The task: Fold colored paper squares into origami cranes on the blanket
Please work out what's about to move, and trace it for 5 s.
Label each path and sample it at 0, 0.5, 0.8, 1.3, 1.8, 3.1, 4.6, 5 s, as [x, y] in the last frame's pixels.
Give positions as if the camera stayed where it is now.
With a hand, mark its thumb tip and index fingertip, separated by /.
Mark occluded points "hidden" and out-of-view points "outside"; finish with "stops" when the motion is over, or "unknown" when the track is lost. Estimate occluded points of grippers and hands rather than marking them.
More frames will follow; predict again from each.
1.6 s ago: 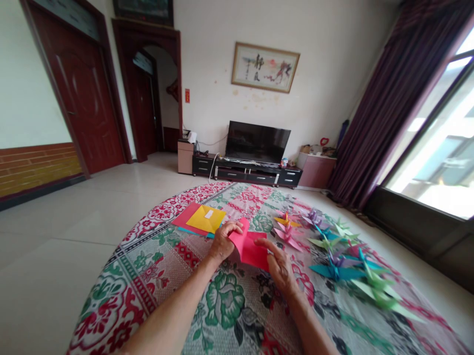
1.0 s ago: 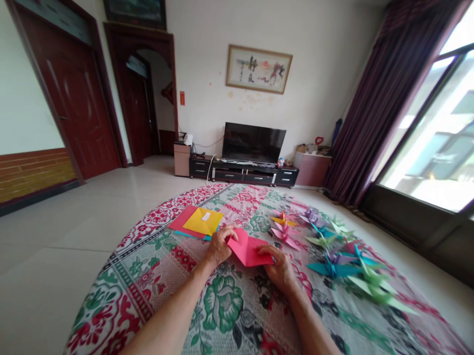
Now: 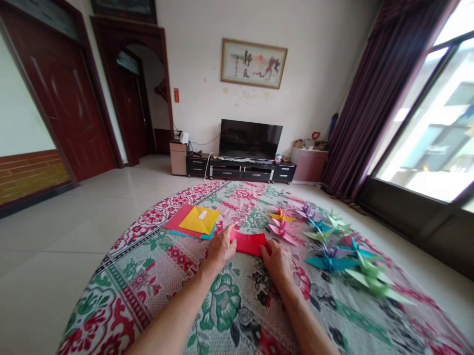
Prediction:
left hand: [233, 239]/[233, 226] [233, 242]/[234, 231] [233, 242]/[235, 231] [235, 236]/[232, 221] [234, 228]/[232, 232] [233, 228]/[234, 230] [233, 230]/[235, 235] [231, 236]/[233, 240]
right hand: [263, 245]/[264, 247] [264, 248]/[266, 236] [264, 249]/[264, 234] [265, 242]/[263, 231] [264, 241]/[260, 236] [266, 237]/[262, 238] [269, 237]/[266, 236] [268, 244]/[264, 245]

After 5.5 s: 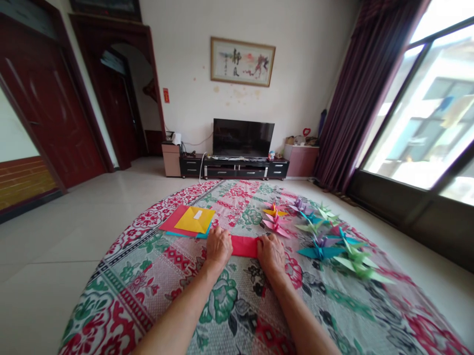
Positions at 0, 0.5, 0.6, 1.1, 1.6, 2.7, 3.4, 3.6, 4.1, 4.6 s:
left hand: [229, 235]/[229, 238] [234, 236]/[235, 239] [233, 236]/[236, 239] [240, 247]/[236, 241] [241, 248]/[236, 240] [221, 252]/[236, 239] [216, 252]/[234, 242] [217, 251]/[234, 243] [220, 247]/[234, 242] [220, 248]/[235, 241]
right hand: [261, 240]/[259, 243] [256, 241]/[253, 243] [257, 242]/[252, 244] [247, 249]/[253, 241] [268, 253]/[259, 245] [254, 251]/[266, 237] [254, 252]/[261, 238] [260, 248]/[261, 244] [263, 243]/[260, 243] [264, 243]/[262, 242]

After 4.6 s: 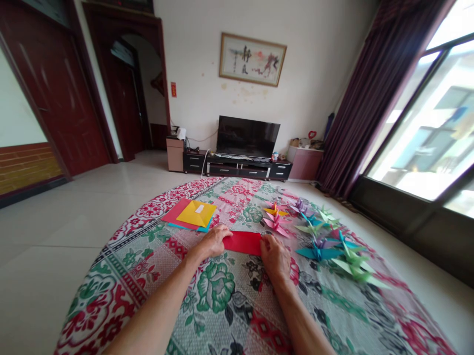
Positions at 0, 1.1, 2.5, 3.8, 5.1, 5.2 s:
red origami paper sheet: [243, 243] [248, 230] [244, 220] [244, 223] [244, 228] [244, 227]
left hand: [220, 243]/[234, 237] [233, 235]/[240, 235] [232, 223]/[231, 224] [235, 223]/[234, 225] [243, 231]/[240, 221] [242, 231]/[239, 221]

